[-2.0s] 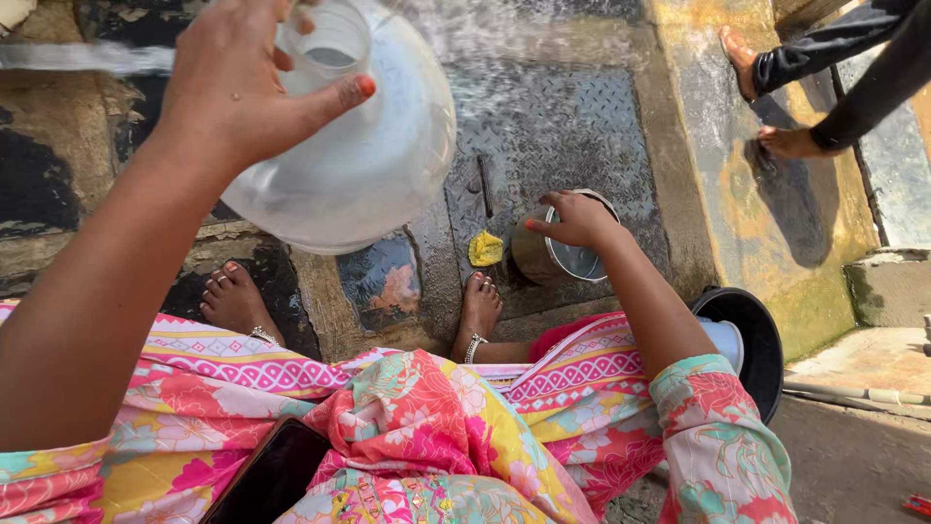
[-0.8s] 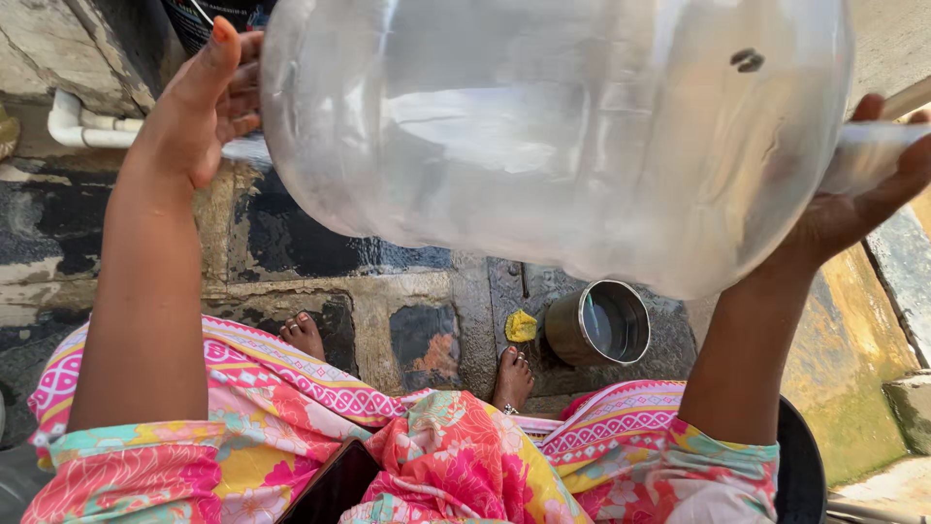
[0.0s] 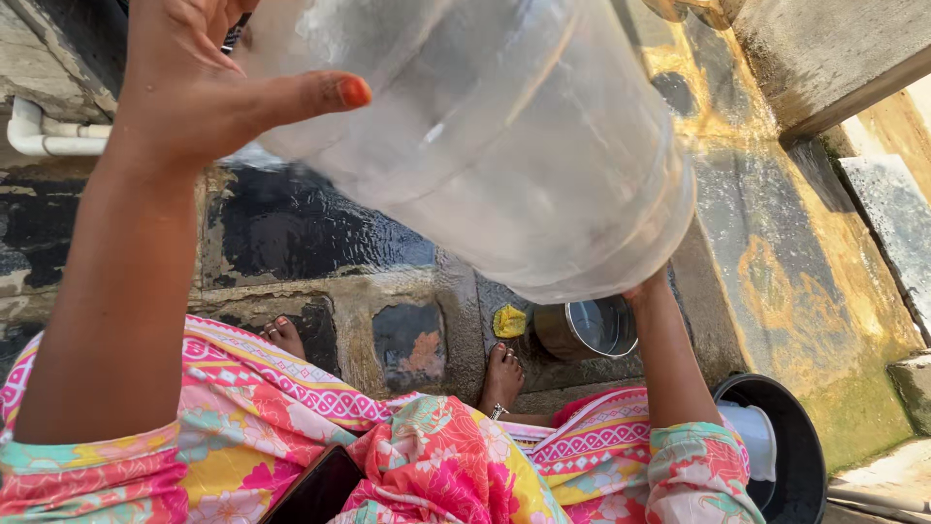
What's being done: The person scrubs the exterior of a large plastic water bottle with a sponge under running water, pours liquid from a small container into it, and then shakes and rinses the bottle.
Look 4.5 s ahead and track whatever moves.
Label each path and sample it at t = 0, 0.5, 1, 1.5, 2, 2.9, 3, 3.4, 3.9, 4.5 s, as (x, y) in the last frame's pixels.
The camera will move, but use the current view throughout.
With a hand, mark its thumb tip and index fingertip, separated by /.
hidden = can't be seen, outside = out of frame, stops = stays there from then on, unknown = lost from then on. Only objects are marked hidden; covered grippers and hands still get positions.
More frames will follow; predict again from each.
large clear plastic water bottle: (473, 131) (416, 188) (453, 124) (458, 147) (468, 175) (432, 207) (433, 209) (485, 102) (447, 196) (501, 246)
left hand: (332, 91)/outside (324, 93)/(279, 91) (311, 109)/(256, 14) (342, 110)/(293, 84) (368, 118)/(315, 108) (345, 125)/(286, 133) (344, 123)/(280, 130) (288, 57)/(292, 1) (308, 49)/(314, 29) (384, 113)/(360, 88)
right hand: (649, 211)/(612, 202) (615, 224)/(584, 234) (678, 199)/(648, 184) (668, 214)/(636, 207) (672, 221)/(651, 217) (618, 235)/(594, 261) (622, 232)/(599, 260) (698, 206)/(668, 186) (670, 212)/(638, 223) (527, 149)/(549, 149)

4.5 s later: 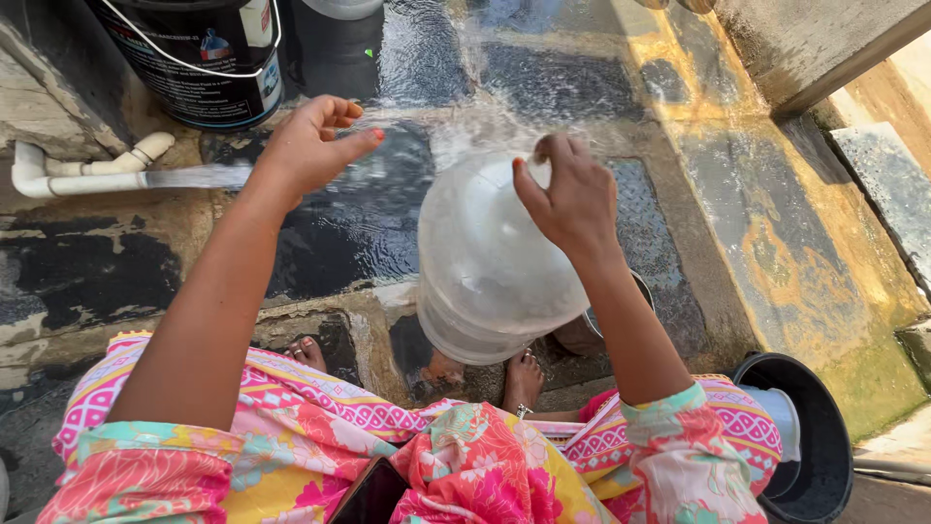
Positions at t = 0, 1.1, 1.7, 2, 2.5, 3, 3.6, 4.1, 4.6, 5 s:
large clear plastic water bottle: (502, 255) (440, 143) (455, 202) (462, 154) (440, 179) (450, 138) (441, 189) (429, 210) (463, 121) (434, 212)
left hand: (377, 134)/(352, 111) (300, 108)/(297, 53) (349, 132)/(329, 131) (323, 122)/(313, 75) (330, 111)/(300, 106) (304, 115)/(256, 47) (334, 136)/(294, 129) (326, 138)/(287, 151) (308, 119)/(263, 44) (332, 147)/(276, 167)
right hand: (520, 158)/(542, 156) (639, 208)/(612, 203) (643, 220)/(610, 235) (670, 204)/(639, 201) (641, 211)/(608, 234) (681, 187)/(646, 181) (637, 211)/(603, 226) (617, 226)/(600, 250) (698, 174)/(656, 170) (631, 215)/(605, 237)

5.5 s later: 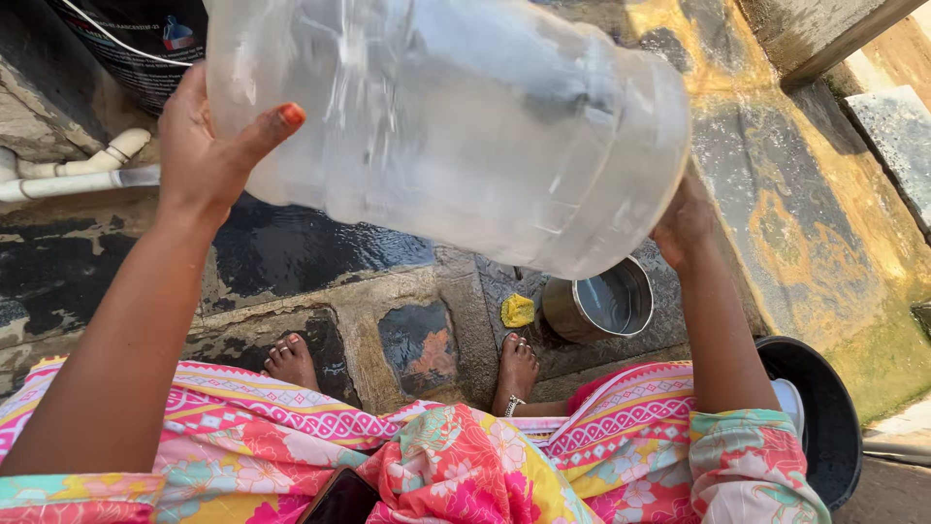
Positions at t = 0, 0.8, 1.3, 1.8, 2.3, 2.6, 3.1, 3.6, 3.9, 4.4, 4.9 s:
large clear plastic water bottle: (448, 124) (455, 123) (428, 132) (421, 182) (471, 112) (441, 185) (456, 107) (423, 190) (448, 98) (419, 184) (422, 139)
left hand: (285, 121)/(258, 73) (276, 107)/(226, 42) (231, 109)/(214, 82) (300, 132)/(272, 130) (182, 133)/(207, 47) (326, 136)/(293, 131) (188, 82)/(220, 45) (301, 127)/(270, 144) (187, 80)/outside (296, 116)/(260, 128) (291, 113)/(233, 80)
right hand: (680, 171)/(651, 167) (718, 153)/(678, 139) (690, 169)/(651, 164) (636, 202)/(596, 230) (748, 156)/(710, 127) (639, 213)/(614, 247) (710, 165)/(669, 146) (633, 195)/(612, 221) (732, 155)/(695, 135) (625, 201)/(607, 223) (650, 182)/(610, 192)

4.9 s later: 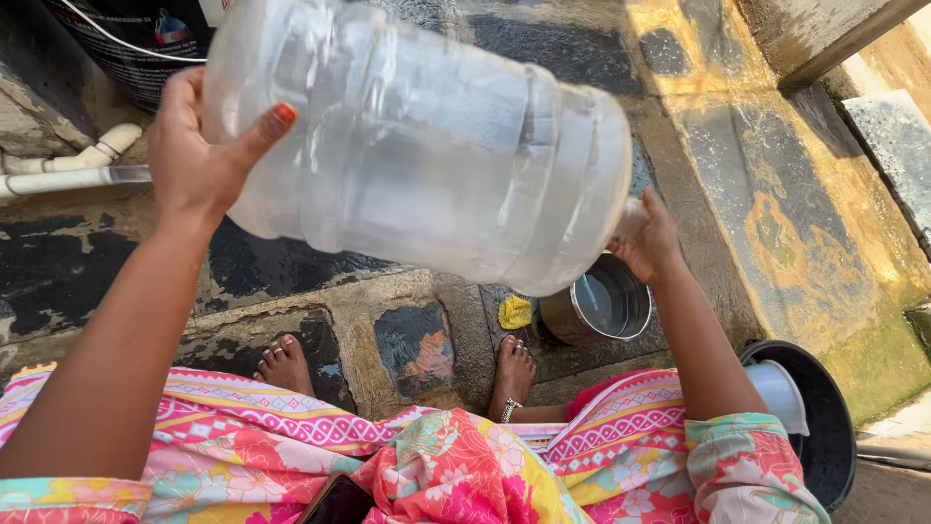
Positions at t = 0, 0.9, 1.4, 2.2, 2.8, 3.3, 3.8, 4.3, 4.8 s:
large clear plastic water bottle: (419, 146) (422, 174) (413, 187) (409, 192) (405, 199) (425, 126) (416, 155) (413, 197) (418, 119)
left hand: (284, 119)/(225, 84) (292, 129)/(260, 119) (290, 134)/(268, 132) (285, 135)/(261, 139) (277, 140)/(257, 145) (181, 94)/(185, 41) (266, 116)/(237, 102) (303, 151)/(248, 159) (175, 106)/(178, 45)
right hand: (648, 190)/(607, 200) (633, 203)/(602, 209) (615, 210)/(593, 224) (612, 211)/(586, 236) (608, 212)/(586, 244) (687, 179)/(647, 167) (647, 192)/(618, 196) (618, 212)/(593, 238) (678, 167)/(638, 155)

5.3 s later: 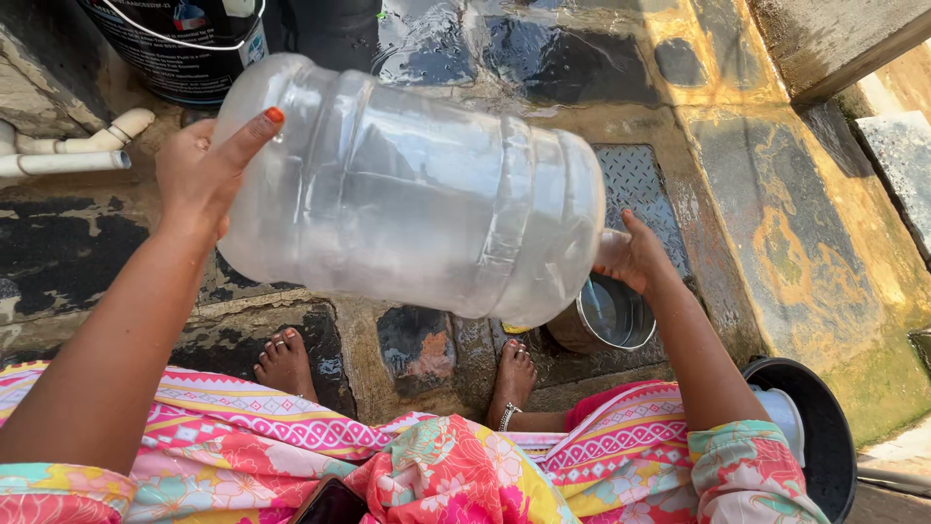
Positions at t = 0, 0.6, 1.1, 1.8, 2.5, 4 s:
large clear plastic water bottle: (412, 196) (426, 183) (436, 126) (402, 125) (432, 162) (420, 219)
left hand: (269, 116)/(248, 150) (294, 124)/(268, 131) (168, 78)/(203, 30) (171, 65)/(173, 71) (293, 115)/(258, 118) (321, 164)/(260, 162)
right hand: (629, 204)/(591, 226) (634, 202)/(604, 218) (722, 168)/(678, 150) (665, 180)/(630, 183) (658, 198)/(629, 205) (617, 226)/(593, 259)

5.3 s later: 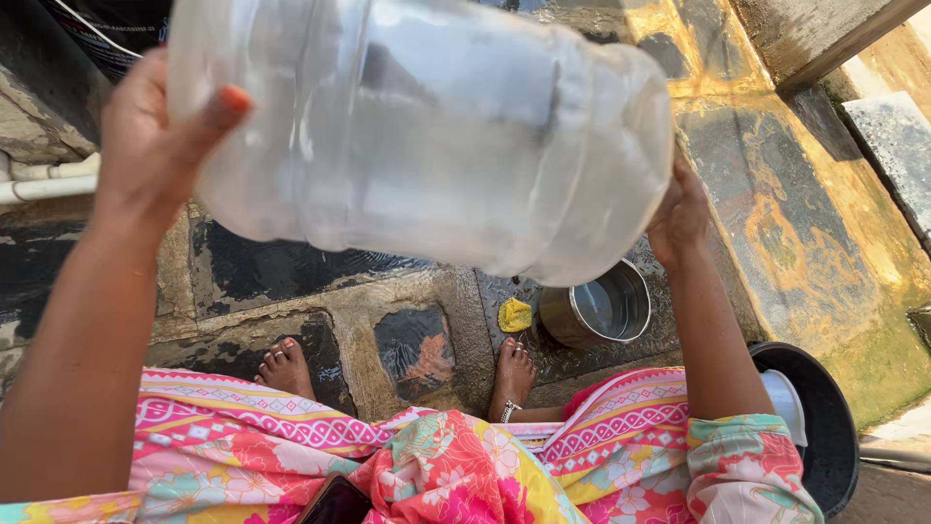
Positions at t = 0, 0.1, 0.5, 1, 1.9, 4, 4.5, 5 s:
large clear plastic water bottle: (422, 131) (419, 160) (417, 136) (416, 195) (414, 210) hidden hidden hidden
left hand: (232, 110)/(200, 64) (287, 135)/(239, 124) (257, 120)/(228, 90) (287, 137)/(258, 146) (308, 160)/(245, 170) unknown
right hand: (678, 171)/(644, 167) (648, 183)/(621, 199) (667, 173)/(630, 186) (642, 196)/(611, 216) (621, 215)/(595, 232) unknown

